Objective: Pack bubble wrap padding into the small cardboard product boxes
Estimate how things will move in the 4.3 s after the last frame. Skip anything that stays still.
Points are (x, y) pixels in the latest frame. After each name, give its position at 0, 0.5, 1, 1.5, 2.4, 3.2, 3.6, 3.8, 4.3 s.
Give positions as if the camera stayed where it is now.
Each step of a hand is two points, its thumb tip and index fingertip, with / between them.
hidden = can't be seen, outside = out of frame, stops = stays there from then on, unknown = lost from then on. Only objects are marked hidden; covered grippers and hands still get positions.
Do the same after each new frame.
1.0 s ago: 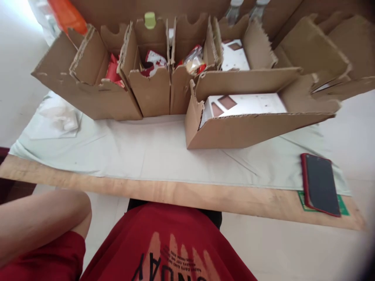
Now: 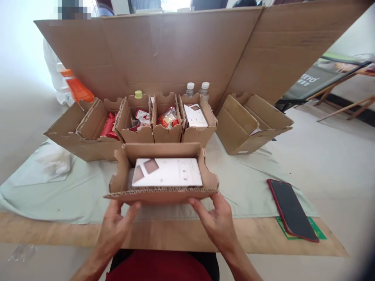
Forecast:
cardboard box with white carton: (163, 175) (190, 195) (233, 176) (243, 163) (226, 122) stops
cardboard box with white carton: (197, 119) (197, 119) (197, 119) (197, 119) (197, 119) (198, 142) (184, 194) (193, 195) (204, 165)
left hand: (142, 197)/(136, 185) (151, 223)/(145, 196) (217, 261)/(212, 208) (228, 255)/(248, 221) (225, 184)/(228, 172) (167, 223)/(176, 215) outside/(182, 260) (156, 257)/(162, 231) (171, 206)/(167, 178)
right hand: (198, 194)/(200, 185) (218, 221)/(225, 208) (281, 163)/(253, 155) unknown

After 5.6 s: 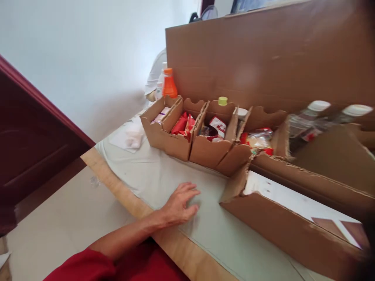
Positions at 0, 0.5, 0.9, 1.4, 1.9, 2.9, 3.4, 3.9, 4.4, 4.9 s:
bubble wrap strip: (134, 137) (133, 136) (135, 159) (194, 267) (217, 247) (215, 240) (195, 228) (191, 217) (191, 200) (190, 205)
left hand: (193, 205)/(199, 191) (128, 132)/(128, 127) (125, 152)/(128, 156) (201, 248)/(193, 250) (183, 214)/(190, 203) (183, 207)/(187, 195) (184, 182)/(189, 173) (177, 263)/(189, 241) (184, 214)/(189, 205) (178, 216)/(187, 211)

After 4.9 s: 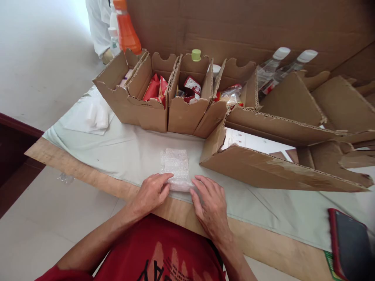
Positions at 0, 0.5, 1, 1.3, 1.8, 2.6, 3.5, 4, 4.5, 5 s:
cardboard box with white carton: (275, 155) (275, 155) (275, 155) (275, 155) (275, 155) (275, 155) (223, 163) (267, 188) (277, 192) (308, 188)
bubble wrap strip: (177, 170) (176, 176) (179, 171) (175, 191) (339, 221) hidden (258, 188) (293, 209) (293, 214) (275, 209)
left hand: (167, 183)/(174, 177) (166, 193)/(175, 186) (164, 180)/(164, 173) (177, 197)/(177, 187) (193, 201)/(193, 193) (192, 207)/(199, 206) (182, 184)/(175, 159) (197, 189)/(195, 168) (203, 203)/(204, 178) (232, 221)/(237, 189)
right hand: (193, 189)/(187, 182) (186, 189)/(177, 188) (189, 183)/(183, 178) (191, 199)/(187, 193) (363, 235)/(349, 224) (316, 169)/(307, 170) (269, 210)/(263, 207) (280, 242)/(286, 229) (292, 226)/(283, 203) (282, 223)/(278, 224)

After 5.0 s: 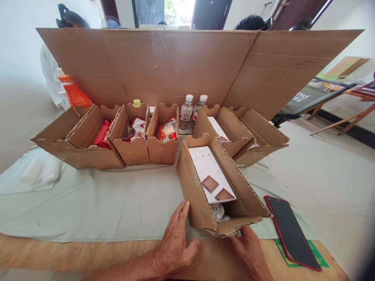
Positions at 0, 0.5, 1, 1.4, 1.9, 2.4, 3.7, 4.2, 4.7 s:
cardboard box with white carton: (217, 187) (198, 147) (197, 141) (195, 125) stops
cardboard box with rice cracker bag: (162, 134) (162, 134) (162, 134) (162, 134) (160, 160) (209, 224) (206, 169) stops
bubble wrap strip: (40, 172) (40, 172) (40, 172) (40, 172) (40, 172) (40, 172) (40, 172) (26, 171) (35, 201)
left hand: (191, 241)/(188, 203) (179, 177)/(179, 166) (180, 166)/(178, 158) (168, 242)/(178, 225) (139, 237)/(147, 225) (145, 231)/(141, 198) (160, 219)/(167, 199) (31, 174)/(23, 168) (2, 214)/(29, 201)
right hand: (224, 223)/(226, 225) (207, 179)/(207, 175) (199, 183)/(201, 167) (186, 171)/(183, 156) (176, 188)/(170, 188) outside/(255, 250) unknown

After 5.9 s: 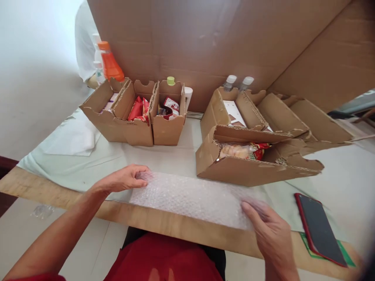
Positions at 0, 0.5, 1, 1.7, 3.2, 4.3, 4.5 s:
bubble wrap strip: (193, 199) (191, 193) (193, 195) (192, 207) (180, 183) (177, 199) (178, 201)
left hand: (144, 183)/(149, 181) (165, 189)/(169, 187) (152, 178)/(150, 173) (173, 153)/(179, 146) (169, 199)/(173, 189) (175, 203)/(175, 188) (176, 203)/(176, 189)
right hand: (241, 202)/(241, 199) (179, 198)/(173, 189) (237, 201)/(237, 195) (204, 243)/(211, 216) (198, 206)/(194, 199) (187, 201)/(183, 195) (190, 208)/(188, 198)

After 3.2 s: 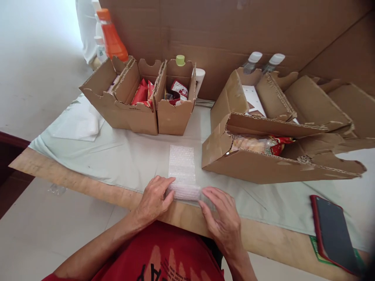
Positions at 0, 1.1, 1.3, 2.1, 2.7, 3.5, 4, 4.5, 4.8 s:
cardboard box with rice cracker bag: (272, 152) (272, 152) (272, 152) (272, 152) (272, 152) (221, 136) (212, 131) (223, 147) (227, 154)
bubble wrap strip: (183, 175) (180, 190) (181, 192) outside (300, 166) (256, 153) (247, 157) hidden hidden
left hand: (171, 189)/(176, 180) (177, 194)/(178, 179) (178, 195)/(179, 180) (238, 162)/(262, 157) (229, 167)/(243, 139) (176, 162)/(170, 137) (164, 153)/(162, 134) (191, 160)/(184, 135) (204, 176)/(198, 144)
right hand: (201, 199)/(198, 192) (190, 194)/(186, 187) (193, 200)/(192, 190) outside outside (271, 180)/(268, 165) (252, 192)/(276, 165) unknown

